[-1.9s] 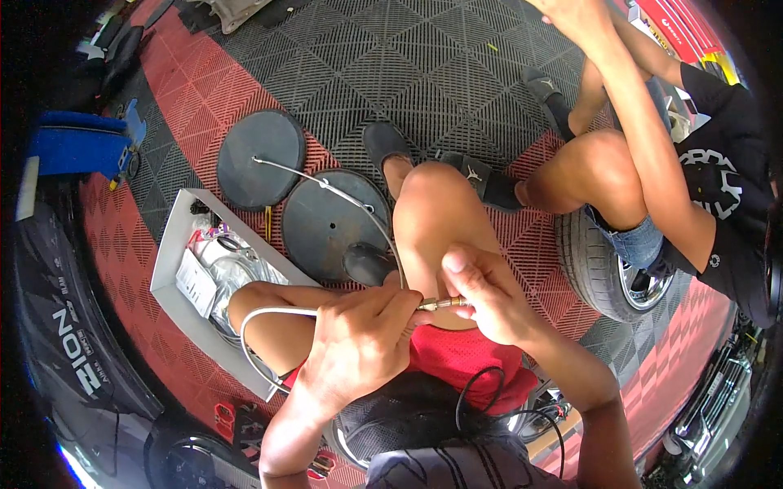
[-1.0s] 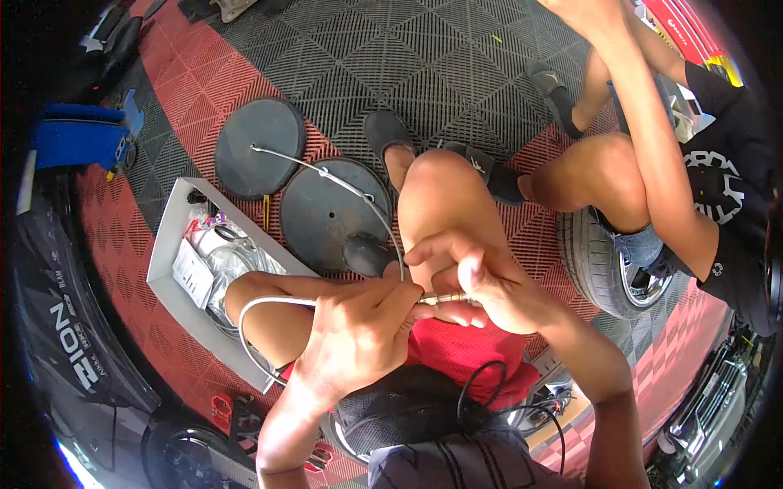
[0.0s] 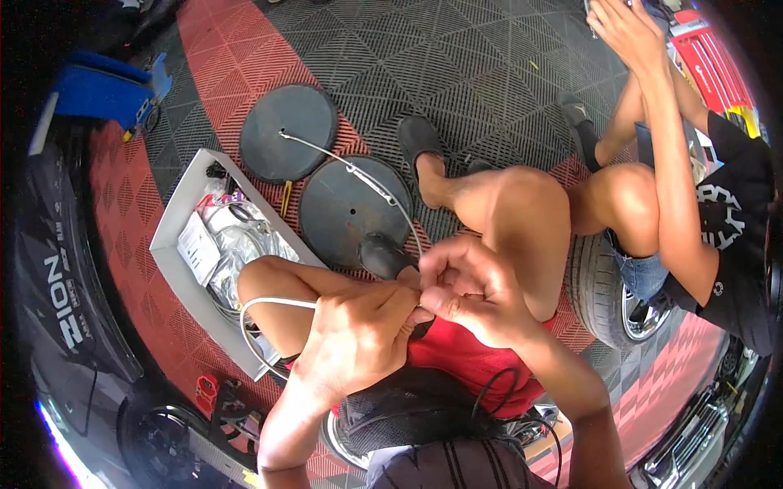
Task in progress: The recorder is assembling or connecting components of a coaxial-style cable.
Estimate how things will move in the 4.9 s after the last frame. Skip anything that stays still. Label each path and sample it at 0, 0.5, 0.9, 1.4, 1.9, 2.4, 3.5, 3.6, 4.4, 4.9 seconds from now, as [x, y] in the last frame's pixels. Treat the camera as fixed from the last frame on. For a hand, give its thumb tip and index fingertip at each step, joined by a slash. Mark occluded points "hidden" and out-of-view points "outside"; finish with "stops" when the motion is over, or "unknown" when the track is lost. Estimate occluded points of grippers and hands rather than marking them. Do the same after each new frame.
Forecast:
silver braided cable with metal ends: [253, 302] [257, 305] [263, 295] [280, 288] [283, 291] [295, 273] [295, 280] [296, 279] [293, 285] [308, 273]
small brass and silver connector fitting: [488, 300] [484, 303] [486, 283] [487, 295] [493, 292] [496, 290] [509, 309] [512, 308] [514, 315] [516, 309]
left hand: [419, 314]/[410, 306] [439, 311]/[429, 304] [445, 298]/[433, 290] [446, 306]/[442, 295] [448, 304]/[445, 298] [450, 303]/[440, 283] [472, 318]/[444, 305] [473, 320]/[443, 305] [471, 325]/[443, 313] [465, 328]/[443, 310]
right hand: [436, 290]/[426, 258] [508, 254]/[438, 240] [507, 256]/[461, 222] [486, 249]/[434, 236] [515, 230]/[445, 260] [514, 227]/[437, 254] [517, 303]/[489, 210] [519, 306]/[496, 209] [523, 308]/[488, 212] [533, 296]/[478, 217]

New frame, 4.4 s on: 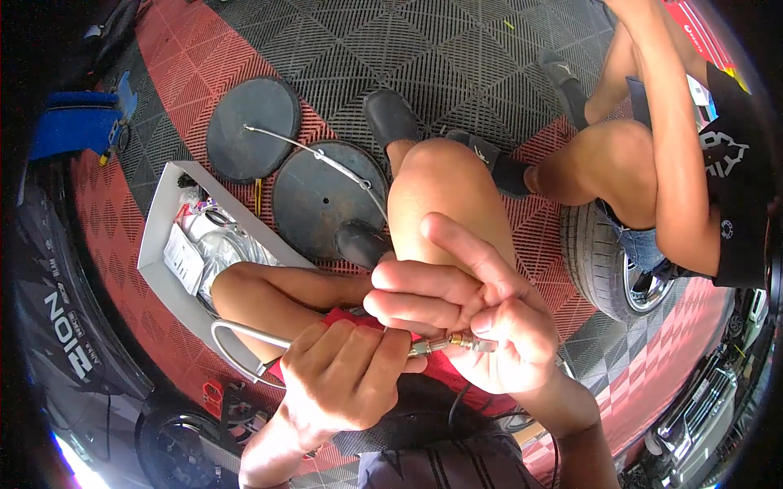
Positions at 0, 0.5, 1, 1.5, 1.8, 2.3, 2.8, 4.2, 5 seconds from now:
silver braided cable with metal ends: [224, 323] [232, 311] [359, 110] [329, 136] [323, 143] [224, 334] [238, 360] [232, 361] [210, 333]
left hand: [426, 346]/[392, 333] [414, 353]/[388, 332] [390, 335]/[385, 317] [405, 334]/[410, 327] [407, 348]/[423, 337] [441, 340]/[448, 311] [415, 323]/[412, 297] [417, 292]/[401, 281] [419, 344]/[433, 331]
right hand: [483, 329]/[430, 211] [496, 315]/[422, 217] [425, 309]/[373, 219] [407, 305]/[345, 229] [424, 299]/[373, 234] [451, 231]/[416, 213] [389, 224]/[359, 200] [492, 293]/[456, 269] [433, 294]/[415, 270]

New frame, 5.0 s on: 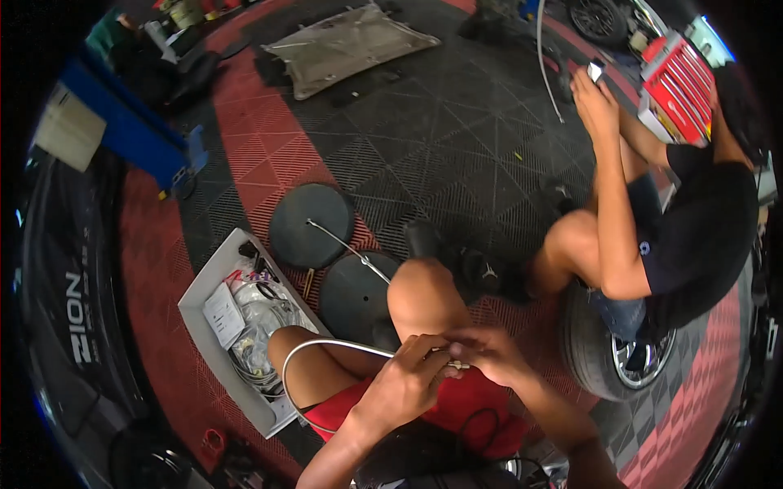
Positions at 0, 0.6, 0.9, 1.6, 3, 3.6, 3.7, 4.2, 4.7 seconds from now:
silver braided cable with metal ends: [298, 347] [312, 340] [318, 337] [313, 338] [343, 324] [350, 320] [350, 321] [349, 324] [350, 328]
left hand: [447, 372]/[457, 360] [426, 365]/[422, 355] [429, 358]/[423, 349] [426, 361]/[420, 350] [451, 358]/[447, 352] [444, 358]/[440, 353] [441, 357]/[438, 352] [439, 352]/[439, 349] [463, 369]/[451, 353]
right hand: [456, 345]/[444, 333] [476, 352]/[460, 340] [474, 362]/[464, 349] [464, 363]/[461, 345] [480, 356]/[473, 355] [470, 360]/[467, 369] [468, 357]/[465, 363] [475, 357]/[470, 352] [480, 360]/[481, 363]

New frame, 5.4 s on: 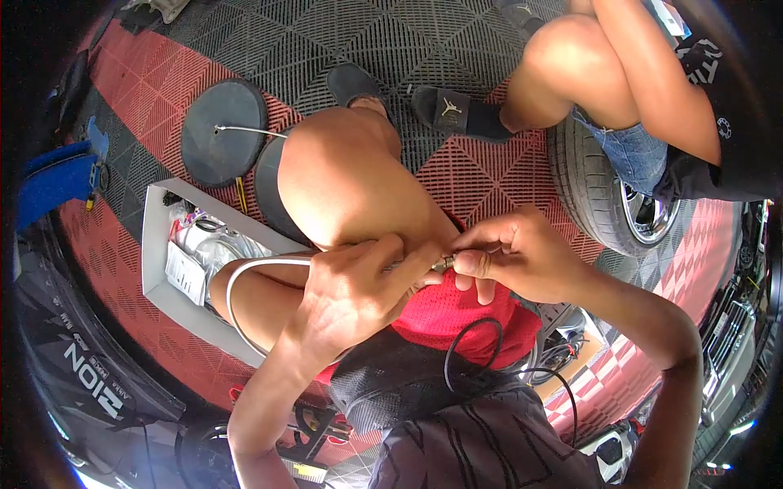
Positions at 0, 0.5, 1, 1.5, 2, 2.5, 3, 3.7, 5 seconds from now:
silver braided cable with metal ends: [241, 268] [243, 265] [247, 264] [247, 265] [241, 267] [242, 266] [240, 252] [244, 238] [247, 229]
small brass and silver connector fitting: [449, 260] [457, 263] [463, 265] [480, 262] [470, 270] [466, 250] [461, 254] [455, 240] [457, 235]
left hand: [426, 279]/[422, 253] [432, 276]/[436, 252] [436, 278]/[439, 253] [419, 274]/[438, 247] [408, 281]/[419, 258] [436, 255]/[414, 250] [430, 256]/[409, 249] [424, 248]/[402, 241] [428, 244]/[413, 233]
right hand: [458, 261]/[453, 265] [466, 262]/[467, 278] [473, 264]/[475, 284] [483, 273]/[472, 264] [480, 278]/[473, 266] [475, 255]/[485, 267] [464, 255]/[470, 278] [462, 245]/[475, 251] [471, 243]/[482, 243]

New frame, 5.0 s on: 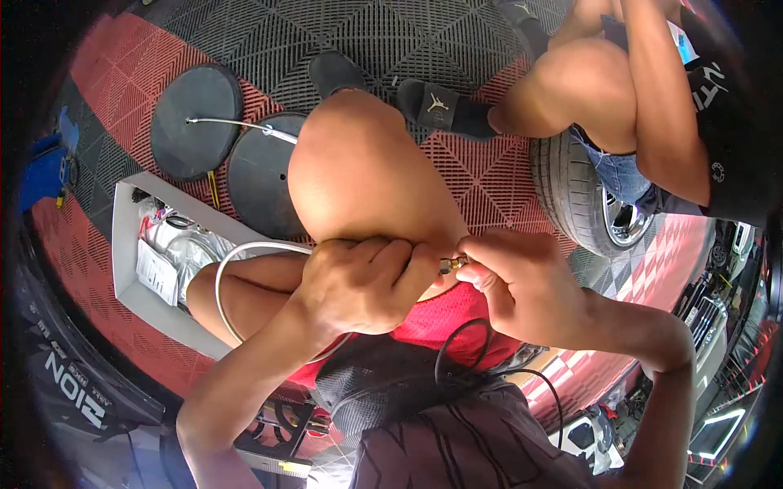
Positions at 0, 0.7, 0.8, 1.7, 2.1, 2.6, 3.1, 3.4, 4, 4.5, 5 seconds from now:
silver braided cable with metal ends: [232, 253] [242, 257] [240, 257] [247, 230] [249, 231] [247, 230] [251, 225] [251, 227] [250, 228] [247, 226] [238, 237]
small brass and silver connector fitting: [459, 262] [484, 274] [481, 274] [465, 285] [463, 286] [473, 282] hidden hidden hidden hidden hidden
left hand: [426, 267]/[412, 257] [433, 279]/[424, 266] [432, 279]/[424, 265] [427, 267]/[416, 266] [429, 270]/[419, 266] [439, 276]/[442, 264] [460, 278]/[469, 256] [448, 292]/[467, 263] [446, 299]/[471, 264] [451, 298]/[487, 258] [467, 282]/[471, 274]
right hand: [471, 269]/[484, 272] [499, 285]/[486, 270] [493, 284]/[486, 273] [468, 288]/[484, 312] [471, 290]/[484, 301] [482, 283]/[489, 291] [494, 285]/[511, 302] [492, 286]/[512, 305] [489, 291]/[510, 312] [486, 293]/[503, 323] [489, 291]/[504, 322]

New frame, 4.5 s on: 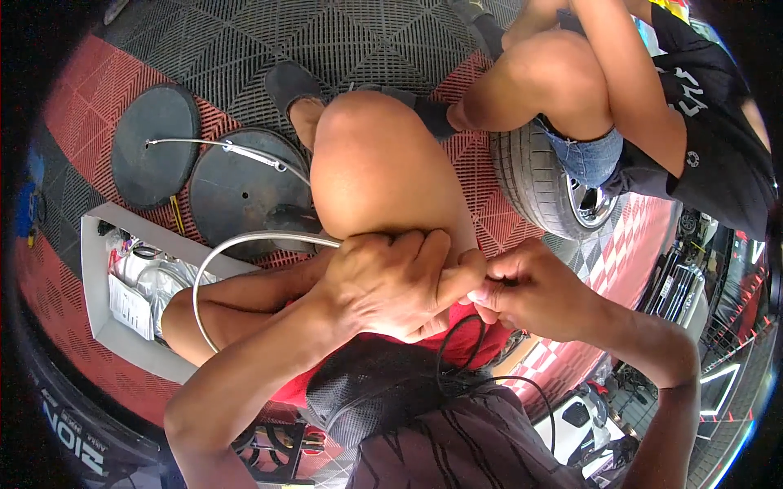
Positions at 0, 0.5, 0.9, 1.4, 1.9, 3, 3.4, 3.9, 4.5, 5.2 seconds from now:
silver braided cable with metal ends: [217, 251] [208, 263] [208, 261] [209, 262] [211, 259] [221, 263] [224, 259] [222, 237] [225, 232] [183, 142]
small brass and silver connector fitting: hidden hidden hidden hidden hidden [470, 287] [468, 296] [447, 299] [441, 304] [287, 292]
left hand: [433, 300]/[465, 256] [447, 282]/[450, 274] [446, 290]/[478, 264] [438, 297]/[470, 266] [433, 293]/[434, 275] [440, 288]/[434, 280] [423, 290]/[423, 280] [404, 285]/[395, 287] [402, 296]/[398, 287] [249, 316]/[241, 291]
right hand: [468, 292]/[489, 319] [471, 289]/[490, 318] [471, 288]/[486, 316] [466, 290]/[484, 318] [467, 289]/[482, 316] [479, 290]/[466, 287] [479, 305]/[456, 292] [454, 309]/[435, 303] [449, 308]/[428, 291] [288, 298]/[247, 272]

